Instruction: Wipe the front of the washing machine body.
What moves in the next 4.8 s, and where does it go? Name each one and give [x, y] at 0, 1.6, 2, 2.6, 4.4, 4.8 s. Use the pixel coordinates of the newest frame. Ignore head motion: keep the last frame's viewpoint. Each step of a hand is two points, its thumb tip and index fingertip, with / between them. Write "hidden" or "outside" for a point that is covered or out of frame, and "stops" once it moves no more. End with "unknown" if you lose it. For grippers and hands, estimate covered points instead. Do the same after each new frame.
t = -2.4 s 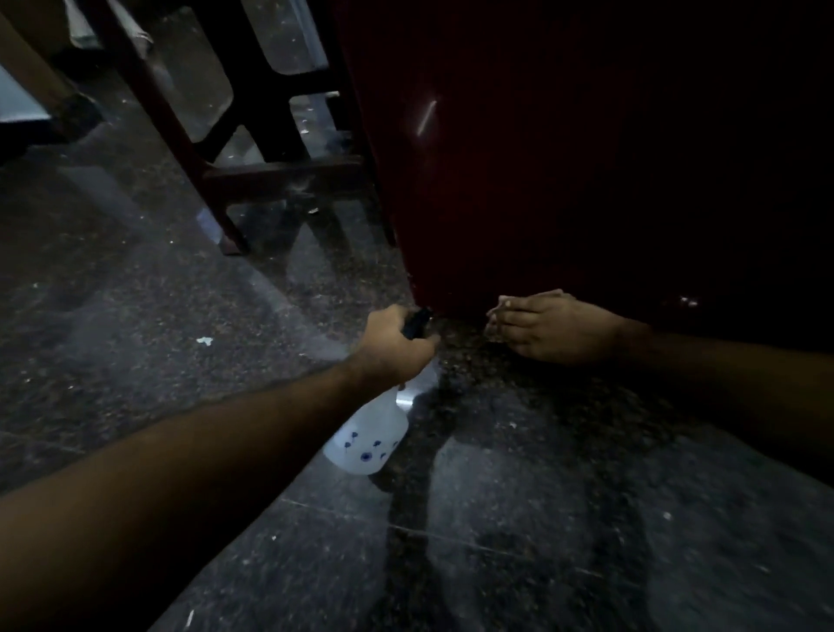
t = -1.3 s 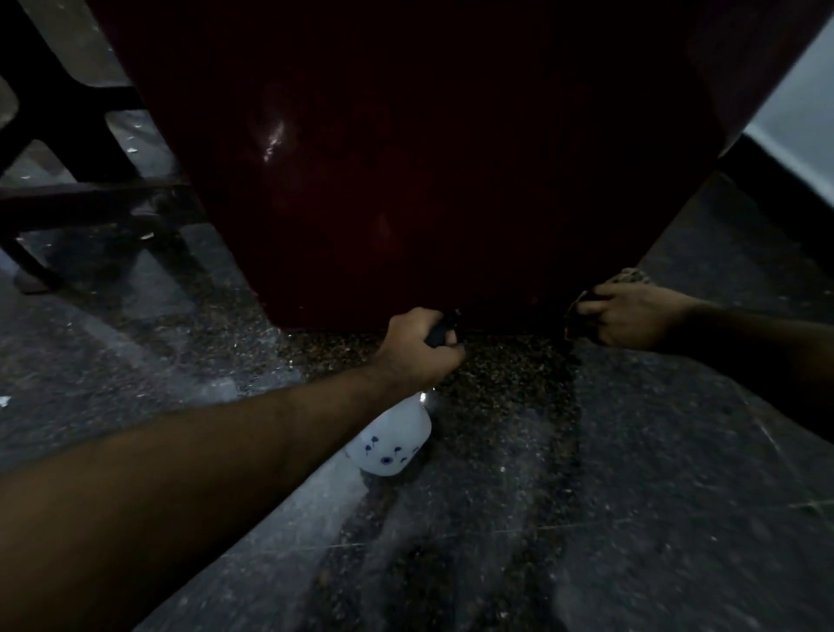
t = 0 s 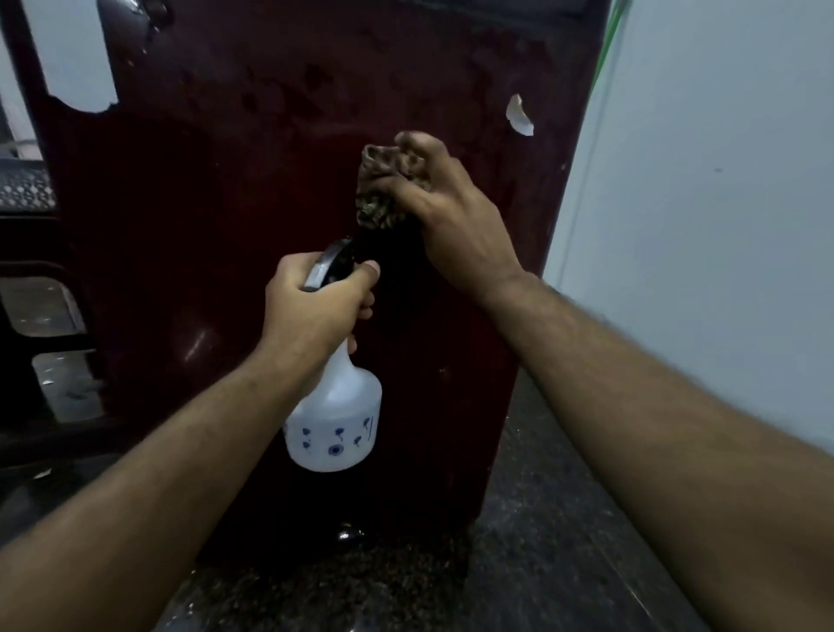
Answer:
white spray bottle with black trigger: [334, 378] [10, 187] [78, 264] [285, 326] [134, 402] [295, 388]
checkered cleaning cloth: [388, 185] outside [77, 46] [460, 104] [202, 243] [335, 249]
left hand: [375, 260]/[369, 273] outside [100, 76]/[116, 106] [336, 225]/[316, 208] [154, 274]/[171, 296] [326, 283]/[336, 292]
right hand: [412, 206]/[383, 175] outside [110, 133]/[48, 63] [433, 143]/[438, 76] [190, 307]/[152, 257] [331, 299]/[319, 256]

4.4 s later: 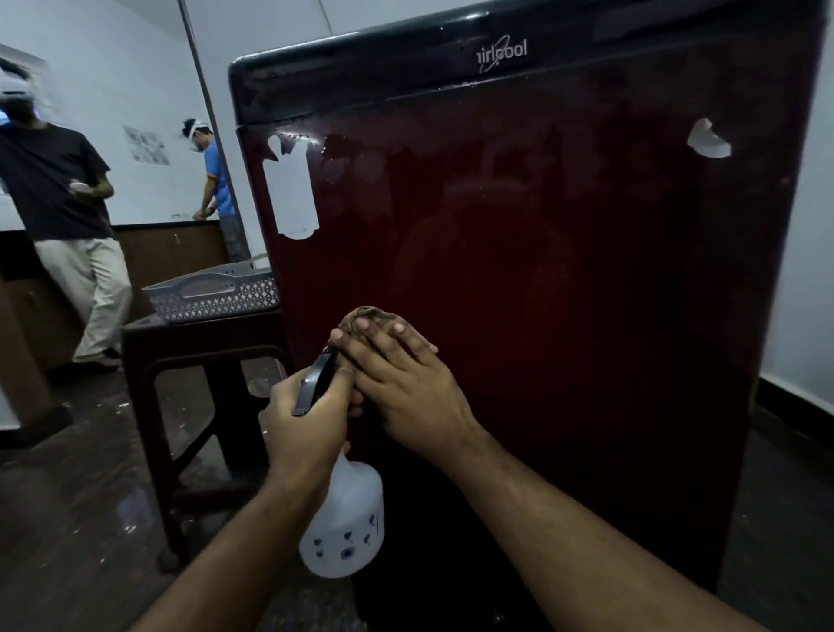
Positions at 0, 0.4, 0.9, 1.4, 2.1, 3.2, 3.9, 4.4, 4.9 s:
white spray bottle with black trigger: [336, 480] [470, 472] [586, 510] [444, 527] [313, 574] [497, 584] [426, 616] outside outside
checkered cleaning cloth: [378, 328] [494, 319] [679, 302] [619, 320] [370, 416] [624, 454] [538, 496] [487, 521] [689, 517]
left hand: [346, 363]/[359, 380] [491, 358]/[503, 367] [607, 389]/[610, 415] [467, 419]/[471, 437] [307, 459]/[318, 481] [517, 481]/[525, 499] unknown
right hand: [371, 386]/[343, 346] [494, 370]/[479, 329] [666, 338]/[670, 288] [586, 352]/[606, 307] [385, 454]/[342, 430] [639, 489]/[596, 466] unknown

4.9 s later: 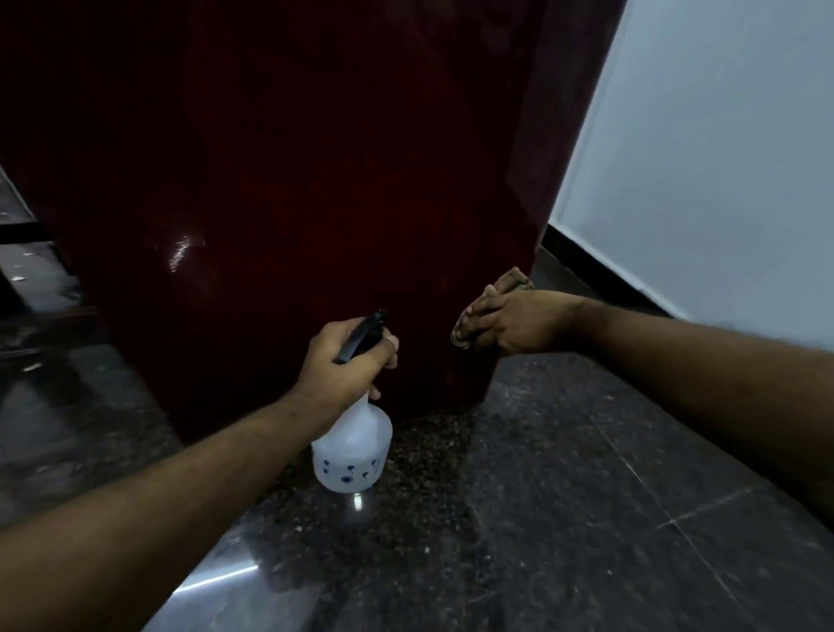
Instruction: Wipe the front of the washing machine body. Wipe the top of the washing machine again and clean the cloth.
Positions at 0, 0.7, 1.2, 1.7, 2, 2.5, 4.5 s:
white spray bottle with black trigger: [353, 417] [102, 508] [130, 530] [290, 459] [372, 450] [312, 328] hidden
checkered cleaning cloth: [489, 308] [229, 328] [181, 374] [419, 378] [469, 334] [483, 101] hidden
left hand: [389, 340]/[393, 348] [162, 394]/[161, 402] [178, 426]/[178, 425] [331, 380]/[334, 387] [406, 377]/[410, 384] [356, 215]/[357, 228] unknown
right hand: [498, 344]/[476, 328] [268, 352]/[217, 353] [211, 417]/[168, 411] [436, 343]/[406, 355] [486, 355]/[470, 359] [492, 151]/[473, 99] unknown

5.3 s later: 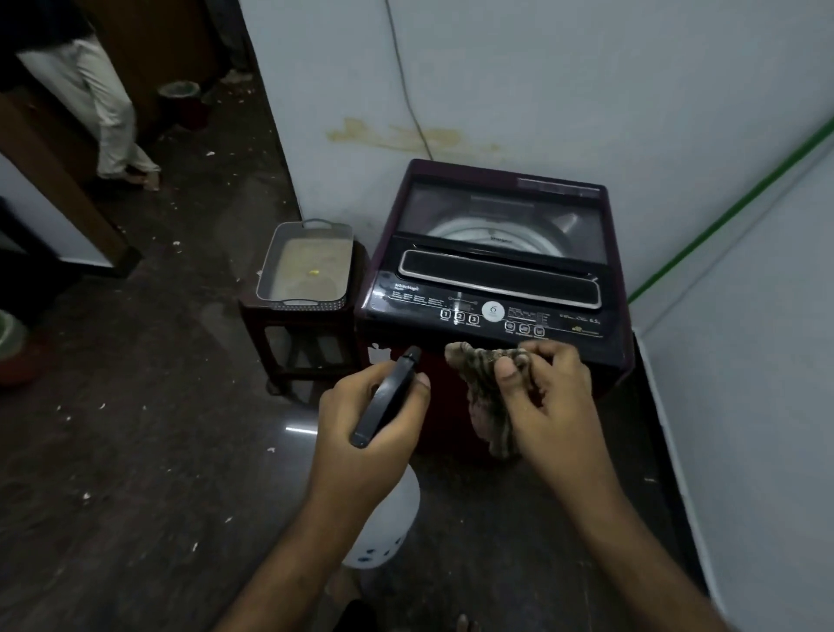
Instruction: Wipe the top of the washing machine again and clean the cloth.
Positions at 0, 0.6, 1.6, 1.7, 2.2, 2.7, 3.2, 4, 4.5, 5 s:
white spray bottle with black trigger: [383, 482] [291, 387] [354, 274] [353, 275] [372, 283] [507, 295] [542, 276] [439, 254] [382, 233] [463, 228]
checkered cleaning cloth: [489, 387] [399, 346] [440, 294] [429, 298] [442, 312] [571, 328] [604, 310] [452, 266] [411, 232] [535, 251]
left hand: [419, 375]/[408, 417] [342, 310]/[328, 338] [395, 239]/[384, 259] [395, 243]/[382, 261] [423, 259]/[416, 272] [553, 275]/[534, 286] [584, 252]/[565, 269] [460, 220]/[460, 234] [408, 198]/[401, 220] [498, 194]/[486, 215]
right hand: [504, 360]/[490, 368] [426, 306]/[411, 315] [431, 289]/[456, 264] [418, 287]/[442, 263] [423, 306]/[429, 288] [567, 322]/[573, 301] [612, 296]/[622, 289] [417, 264]/[435, 237] [389, 221]/[400, 205] [518, 230]/[543, 220]

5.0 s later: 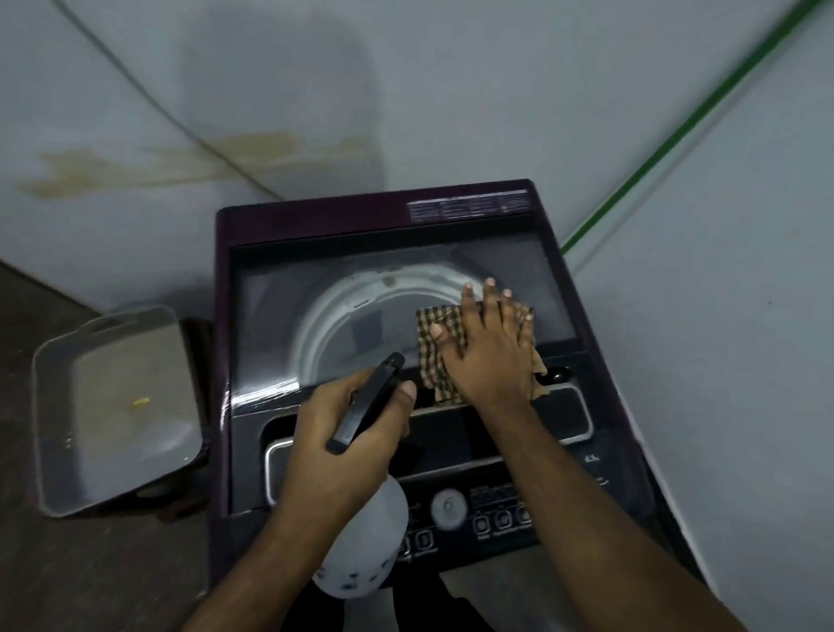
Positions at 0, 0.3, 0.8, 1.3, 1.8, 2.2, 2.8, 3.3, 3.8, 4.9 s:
white spray bottle with black trigger: [365, 502] [479, 452] [422, 371] [239, 384] [41, 485] [6, 538] outside outside outside outside
checkered cleaning cloth: [476, 352] [535, 331] [500, 249] [382, 228] [244, 304] [244, 387] [136, 471] outside outside outside
left hand: [410, 380]/[398, 417] [516, 340]/[502, 376] [447, 261]/[442, 289] [271, 268]/[269, 302] [97, 355]/[94, 386] [67, 414]/[80, 438] outside outside outside outside
right hand: [441, 326]/[470, 286] [508, 303]/[538, 273] [473, 218]/[508, 203] [351, 202]/[373, 180] [195, 312]/[204, 265] [194, 408]/[187, 360] [128, 420]/[124, 437] outside outside [23, 400]/outside

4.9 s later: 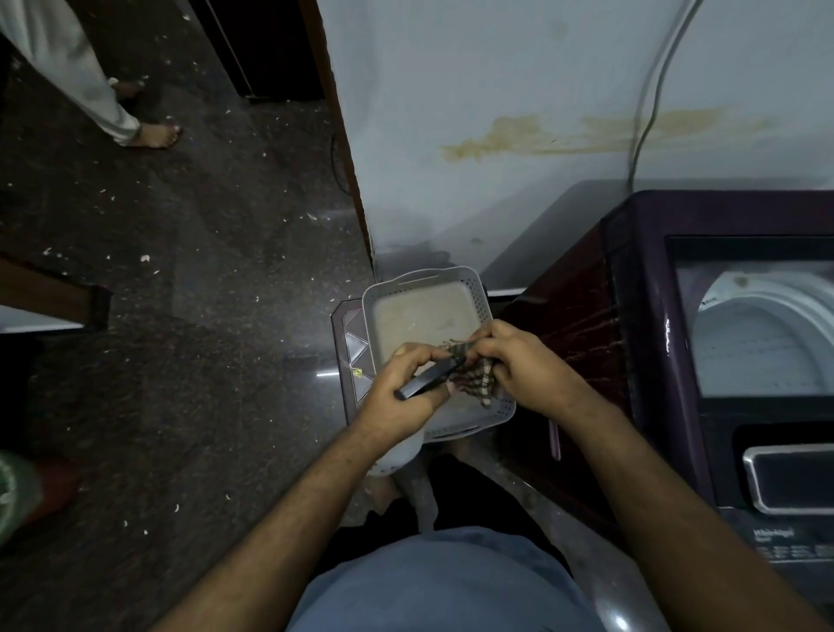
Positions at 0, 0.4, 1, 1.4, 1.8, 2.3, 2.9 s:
white spray bottle with black trigger: [404, 424] [421, 424] [413, 432] [417, 434] [408, 400] [403, 414] [418, 385]
checkered cleaning cloth: [472, 371] [487, 380] [484, 368] [482, 347] [475, 348] [448, 386] [454, 376]
left hand: [452, 387]/[453, 364] [471, 392]/[475, 338] [458, 379]/[453, 354] [461, 382]/[458, 355] [433, 346]/[429, 337] [422, 363]/[422, 359] [456, 348]/[428, 345]
right hand: [500, 364]/[466, 360] [510, 365]/[478, 340] [506, 355]/[482, 350] [484, 339]/[487, 329] [478, 340]/[489, 332] [469, 387]/[477, 379] [427, 389]/[425, 354]

